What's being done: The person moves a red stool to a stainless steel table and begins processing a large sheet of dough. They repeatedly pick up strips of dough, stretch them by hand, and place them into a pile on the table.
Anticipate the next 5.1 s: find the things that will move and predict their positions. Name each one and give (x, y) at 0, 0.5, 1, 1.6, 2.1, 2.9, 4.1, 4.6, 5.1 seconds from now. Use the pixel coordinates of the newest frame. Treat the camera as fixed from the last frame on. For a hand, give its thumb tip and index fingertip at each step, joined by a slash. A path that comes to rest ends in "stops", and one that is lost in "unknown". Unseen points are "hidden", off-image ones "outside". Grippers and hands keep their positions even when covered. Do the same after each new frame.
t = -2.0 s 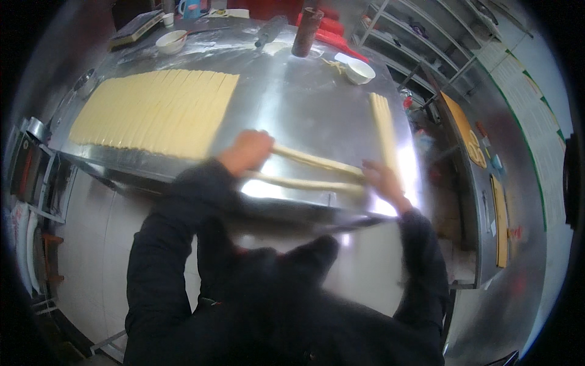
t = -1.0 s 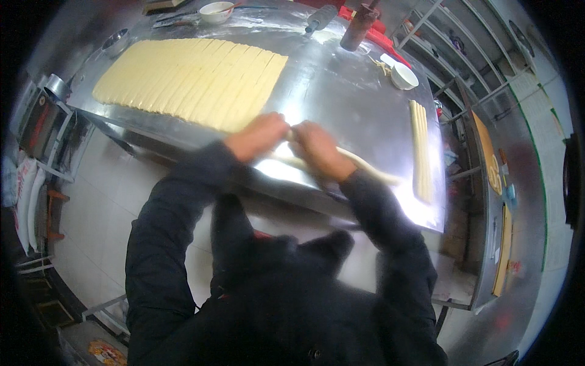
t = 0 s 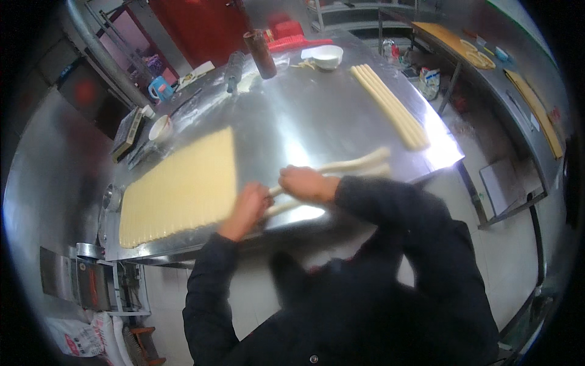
long dough strip: (300, 203) (300, 203) (300, 203) (300, 203) (315, 200) (318, 199) (318, 186) (327, 192) (328, 191)
long dough strip: (322, 171) (315, 181) (327, 176) (324, 174) (320, 181) (310, 182) (300, 183) (310, 182) (304, 183)
left hand: (267, 200)/(265, 199) (276, 201)/(271, 199) (319, 183)/(314, 179) (348, 171)/(340, 171) (355, 193)/(352, 179) (354, 184)/(354, 177) (260, 206)/(250, 202) (255, 214)/(253, 199) (265, 226)/(255, 205)
right hand: (291, 191)/(291, 188) (333, 176)/(333, 173) (355, 172)/(355, 167) (379, 161)/(380, 157) (389, 175)/(383, 148) (378, 171)/(375, 160) (307, 197)/(304, 184) (280, 209)/(268, 196) (275, 217)/(272, 213)

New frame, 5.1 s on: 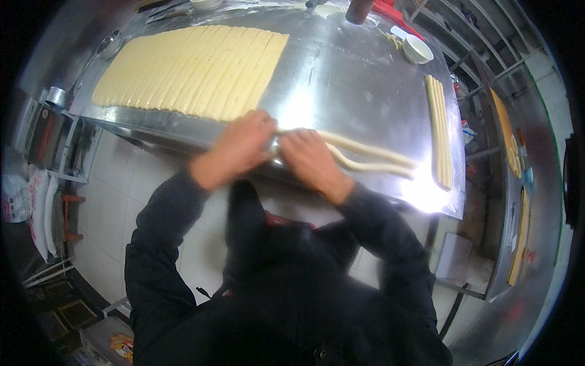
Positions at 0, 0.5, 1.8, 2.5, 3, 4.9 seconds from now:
left hand: (269, 155)/(273, 127) (267, 153)/(266, 149) (306, 156)/(308, 148) (393, 178)/(392, 158) (395, 172)/(396, 162) (267, 149)/(270, 131)
right hand: (287, 153)/(287, 147) (286, 156)/(289, 150) (343, 163)/(348, 159) (407, 179)/(418, 162) (406, 172)/(417, 154) (388, 173)/(392, 157)

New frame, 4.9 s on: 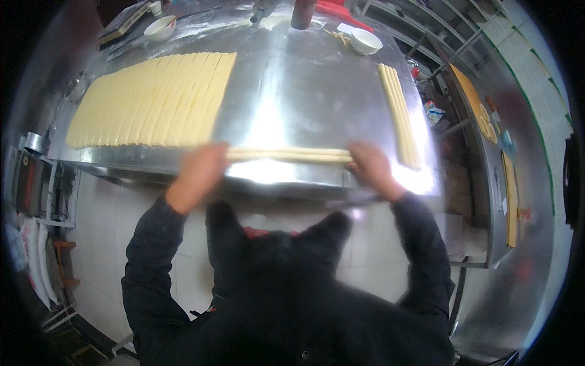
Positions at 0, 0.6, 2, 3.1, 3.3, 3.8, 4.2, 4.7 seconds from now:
long dough strip: (218, 98) (218, 98) (208, 106) (283, 92) (298, 113) (302, 118) (301, 116) (308, 118)
left hand: (227, 166)/(227, 149) (202, 140)/(196, 138) (186, 135)/(188, 139) (218, 107)/(222, 105) (252, 107)/(244, 102) (242, 128)/(236, 112) (235, 124)/(238, 119) (246, 131)/(246, 124)
right hand: (350, 167)/(350, 150) (298, 114)/(301, 96) (223, 65)/(225, 60) (355, 74)/(347, 74) (362, 104)/(358, 104) (279, 123)/(277, 97) (256, 125)/(256, 114) (274, 125)/(276, 119)

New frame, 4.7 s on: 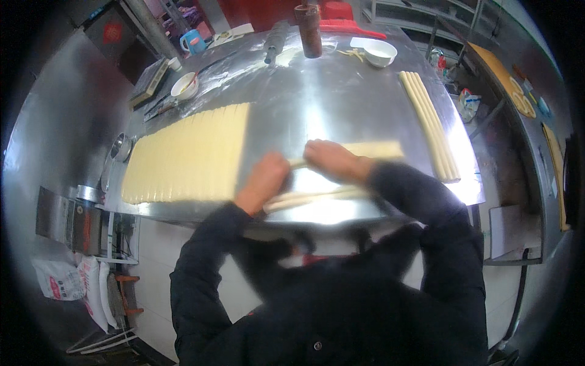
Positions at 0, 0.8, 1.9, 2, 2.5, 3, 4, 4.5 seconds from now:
long dough strip: (340, 153) (341, 159) (348, 162) (343, 159) (340, 158) (319, 166) (332, 165) (343, 163)
right hand: (310, 166)/(310, 160) (360, 165)/(354, 156) (403, 161)/(403, 155) (403, 163)/(401, 157) (387, 160)/(384, 146) (360, 169)/(361, 154) (291, 177)/(294, 170) (319, 173)/(323, 168)

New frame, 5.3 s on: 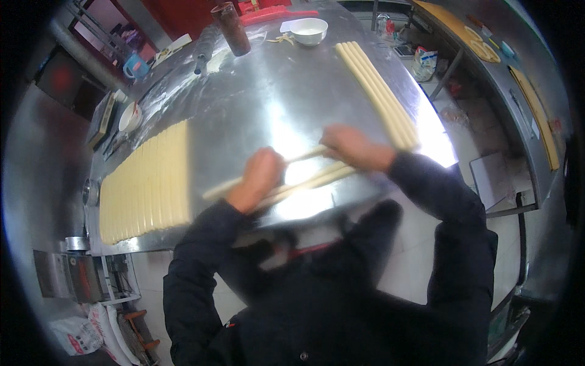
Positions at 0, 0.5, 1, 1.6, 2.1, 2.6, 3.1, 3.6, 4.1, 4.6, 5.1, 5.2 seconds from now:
long dough strip: (288, 160) (287, 158) (284, 162) (287, 160) (261, 174) (273, 170) (280, 165) (295, 173) (292, 177) (296, 176) (292, 178) (292, 178)
left hand: (289, 163)/(282, 161) (314, 153)/(309, 150) (333, 148)/(327, 145) (259, 179)/(255, 179) (216, 205)/(212, 197) (220, 207)/(218, 200) (232, 225)/(219, 202) (242, 221)/(230, 196) (344, 182)/(340, 153) (358, 171)/(361, 145) (363, 169)/(364, 153) (362, 168)/(359, 151)
right hand: (324, 153)/(322, 146) (342, 144)/(341, 138) (357, 142)/(353, 133) (355, 139)/(353, 132) (266, 178)/(265, 166) (235, 202)/(235, 192) (237, 217)/(230, 198) (294, 198)/(291, 178) (366, 171)/(361, 143) (368, 176)/(377, 138) (368, 171)/(372, 136) (367, 170)/(370, 136)

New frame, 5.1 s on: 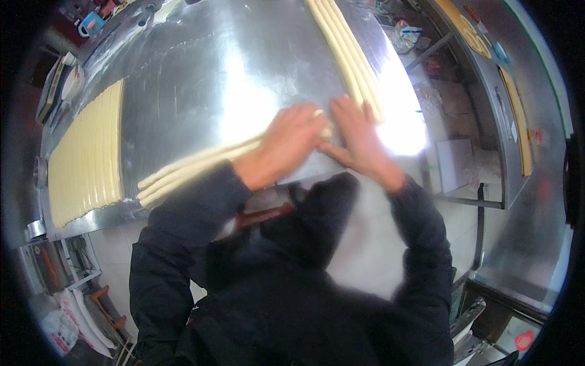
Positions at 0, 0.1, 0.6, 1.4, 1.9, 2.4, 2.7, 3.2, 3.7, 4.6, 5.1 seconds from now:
long dough strip: (233, 163) (230, 164) (235, 164) (235, 158) (199, 174) (204, 175) (221, 168) (215, 169) (202, 175) stops
long dough strip: (233, 155) (230, 156) (232, 156) (232, 151) (193, 168) (199, 170) (216, 160) (210, 163) (195, 170) stops
long dough strip: (231, 147) (230, 148) (226, 150) (221, 148) (176, 168) (187, 167) (209, 154) (205, 157) (189, 165) stops
flat dough strip: (114, 139) (114, 139) (114, 139) (114, 139) (114, 139) (114, 139) (114, 139) (114, 139) (114, 139) (117, 136) (95, 146)
left hand: (316, 143)/(319, 124) (314, 142)/(313, 121) (319, 123)/(311, 118) (230, 171)/(219, 148) (160, 203)/(138, 182) (163, 200)/(148, 173) (165, 203)/(154, 177) (178, 204)/(163, 175) (149, 192)/(138, 181) (118, 187)/(110, 185) (117, 165)/(103, 155)
right hand: (322, 144)/(332, 105) (321, 143)/(329, 104) (329, 140)/(336, 111) (331, 133)/(315, 104) (240, 170)/(217, 137) (162, 188)/(161, 172) (181, 195)/(169, 169) (305, 144)/(291, 115) (227, 106)/(221, 79) (121, 84)/(125, 75) (79, 138)/(82, 126)

